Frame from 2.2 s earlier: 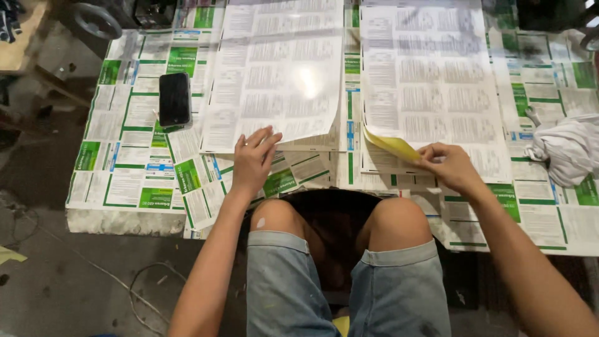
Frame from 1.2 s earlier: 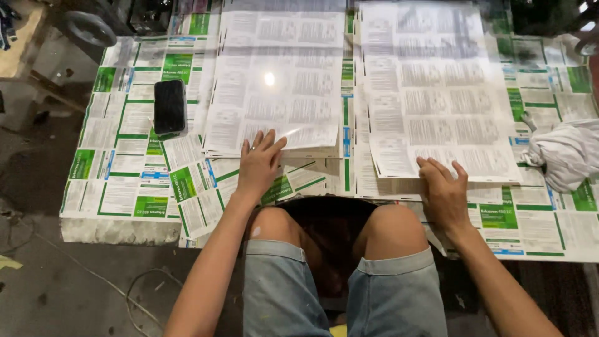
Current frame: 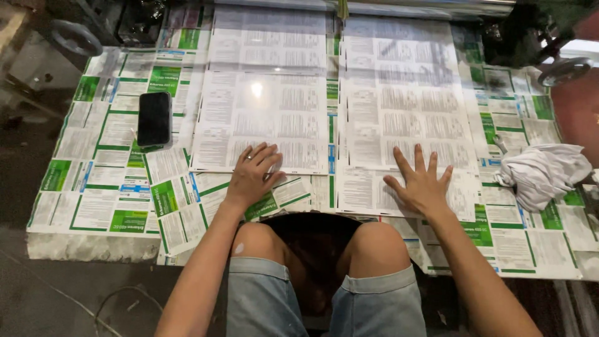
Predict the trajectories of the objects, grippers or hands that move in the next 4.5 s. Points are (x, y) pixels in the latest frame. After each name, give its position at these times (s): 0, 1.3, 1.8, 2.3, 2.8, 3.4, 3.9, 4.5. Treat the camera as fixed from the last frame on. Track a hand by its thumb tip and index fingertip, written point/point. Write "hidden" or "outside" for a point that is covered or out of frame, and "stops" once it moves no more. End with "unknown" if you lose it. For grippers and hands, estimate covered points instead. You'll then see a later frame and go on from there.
printed paper sheet: (404, 89) (395, 28) hidden hidden hidden hidden hidden hidden
printed paper sheet: (264, 103) (262, 91) (269, 93) (270, 76) (269, 64) (270, 30) (270, 30) hidden
printed paper sheet: hidden (405, 110) (406, 105) (408, 105) (405, 104) (408, 105) (407, 94) (398, 56)
left hand: (283, 174)/(278, 157) (271, 162)/(268, 160) (276, 160)/(277, 150) (276, 148)/(282, 137) (275, 132)/(277, 115) (278, 180)/(274, 163) (276, 178)/(272, 165) (269, 173)/(270, 165)
right hand: (385, 179)/(396, 149) (392, 197)/(380, 180) (388, 197)/(389, 184) (386, 195)/(393, 174) (386, 194)/(402, 171) (382, 196)/(396, 169) (379, 189)/(394, 160) (376, 149)/(390, 120)

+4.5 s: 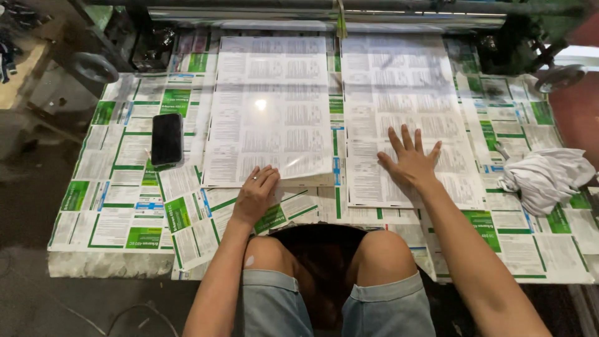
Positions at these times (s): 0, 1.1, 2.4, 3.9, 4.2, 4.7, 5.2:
printed paper sheet: (271, 112) (269, 112) (274, 86) hidden hidden hidden hidden
printed paper sheet: (407, 140) (422, 104) (414, 116) (387, 68) (387, 68) (387, 68) hidden
printed paper sheet: hidden hidden (271, 162) (268, 110) (267, 113) (269, 110) (276, 112)
printed paper sheet: hidden hidden hidden (403, 147) (403, 147) (405, 109) (413, 120)
left hand: (276, 183)/(277, 175) (270, 176)/(274, 163) (281, 151)/(283, 135) (277, 175)/(278, 168) (277, 178)/(277, 169) (271, 174)/(273, 159) (272, 184)/(276, 169)
right hand: (378, 157)/(390, 128) (434, 160)/(435, 159) (403, 198)/(402, 189) (376, 174)/(388, 137) (388, 219)/(385, 167) (419, 155)/(416, 154) (398, 196)/(399, 182)

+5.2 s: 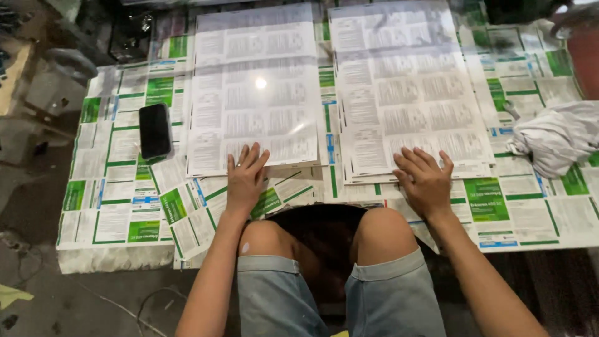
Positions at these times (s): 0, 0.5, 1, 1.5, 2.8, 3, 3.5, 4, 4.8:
printed paper sheet: (255, 94) (258, 72) (249, 42) (249, 42) hidden hidden hidden hidden hidden
printed paper sheet: (404, 86) (403, 86) (399, 80) (392, 61) hidden hidden hidden hidden hidden
printed paper sheet: hidden hidden (246, 115) (246, 115) (233, 89) (240, 94) (255, 85) (257, 70) (250, 48)
printed paper sheet: hidden hidden hidden hidden (390, 51) (404, 81) (407, 89) (405, 83) (395, 71)
left hand: (265, 169)/(267, 152) (269, 143)/(269, 128) (269, 149)/(262, 128) (273, 170)/(268, 157) (252, 144)/(251, 143) (258, 160)/(256, 149) (264, 153)/(265, 138) (269, 132)/(267, 115) (277, 169)/(272, 158)
right hand: (397, 171)/(398, 156) (389, 170)/(401, 149) (390, 176)/(402, 152) (385, 162)/(396, 126) (440, 121)/(442, 125) (412, 163)/(405, 149) (411, 168)/(409, 166) (402, 167)/(400, 156) (387, 165)/(396, 130)

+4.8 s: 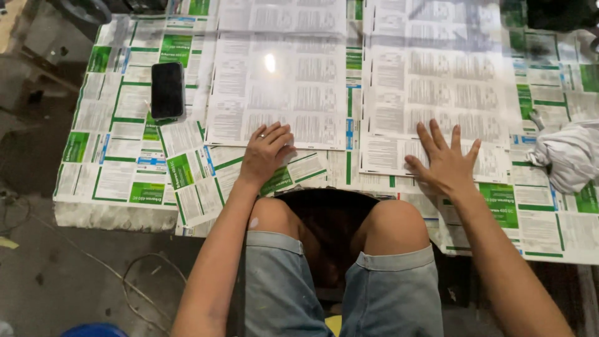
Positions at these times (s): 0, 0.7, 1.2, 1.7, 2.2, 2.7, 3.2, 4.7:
printed paper sheet: (433, 61) (428, 33) hidden hidden hidden hidden hidden hidden
printed paper sheet: (279, 75) (279, 75) (277, 64) (273, 69) (278, 57) (279, 37) hidden hidden
printed paper sheet: hidden (432, 114) (428, 84) (439, 83) (435, 81) (434, 76) (433, 65) hidden
printed paper sheet: hidden hidden hidden hidden hidden (275, 120) (275, 120) (272, 59)
left hand: (292, 149)/(288, 137) (289, 146)/(290, 137) (287, 135)/(289, 130) (285, 146)/(283, 136) (288, 134)/(294, 123) (294, 107)/(298, 92) (297, 152)/(291, 135) (264, 125)/(270, 109)
right hand: (406, 160)/(421, 125) (393, 147)/(410, 100) (431, 150)/(432, 147) (424, 167)/(426, 156) (419, 164)/(430, 151) (415, 165)/(427, 148) (411, 166)/(428, 133) (462, 140)/(457, 132)

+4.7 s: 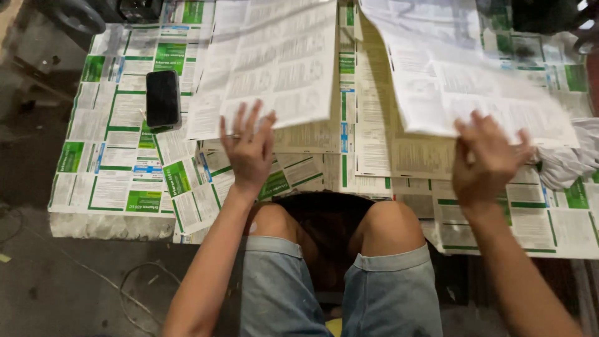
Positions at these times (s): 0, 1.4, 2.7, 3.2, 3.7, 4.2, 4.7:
printed paper sheet: (270, 64) (281, 39) hidden hidden hidden hidden hidden
printed paper sheet: (454, 70) (435, 81) (424, 24) hidden hidden hidden hidden
printed paper sheet: hidden (280, 88) (280, 88) (271, 70) (279, 61) (285, 65) (278, 46)
printed paper sheet: hidden hidden (429, 104) (428, 83) (458, 74) (432, 87) (428, 84)
left hand: (263, 129)/(269, 113) (289, 112)/(290, 92) (280, 150)/(282, 140) (279, 133)/(277, 130) (263, 119)/(265, 119) (277, 139)/(282, 128) (278, 111)/(285, 98)
right hand: (459, 141)/(454, 134) (410, 172)/(423, 148) (398, 182)/(401, 127) (423, 158)/(429, 157) (455, 147)/(451, 149) (419, 173)/(431, 155) (411, 173)/(424, 154)

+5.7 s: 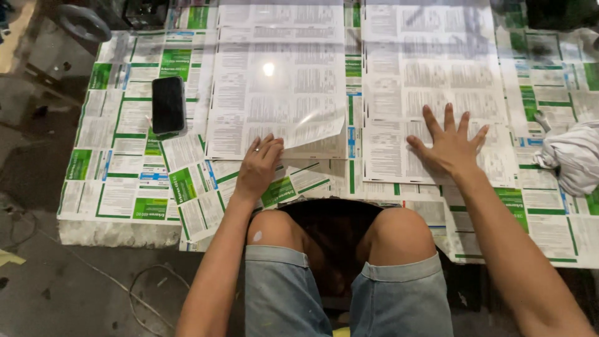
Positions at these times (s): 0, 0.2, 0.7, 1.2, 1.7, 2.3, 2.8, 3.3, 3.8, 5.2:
printed paper sheet: (279, 82) (280, 80) (280, 80) (276, 71) (280, 73) (280, 52) (283, 24) hidden hidden hidden
printed paper sheet: (435, 145) (435, 145) (436, 99) (469, 80) (444, 94) (442, 90) (436, 75) (428, 55) (431, 34) hidden
printed paper sheet: hidden hidden hidden hidden hidden (279, 136) (271, 107) (275, 104) (277, 104) (272, 68)
printed paper sheet: hidden hidden hidden hidden hidden hidden hidden (430, 130) (430, 130) (454, 72)
left hand: (281, 153)/(281, 144) (279, 149)/(279, 145) (277, 151)/(280, 137) (262, 142)/(268, 126) (280, 150)/(286, 134) (285, 118)/(287, 99) (284, 147)/(276, 127) (284, 189)/(278, 158) (281, 182)/(283, 158) (260, 133)/(262, 114)
right hand: (407, 141)/(427, 107) (405, 134)/(426, 98) (418, 175)/(409, 158) (462, 146)/(466, 150) (421, 191)/(431, 161) (419, 194)/(433, 165) (413, 179)/(428, 143) (411, 144)/(425, 110) (412, 193)/(417, 132) (457, 139)/(457, 138)

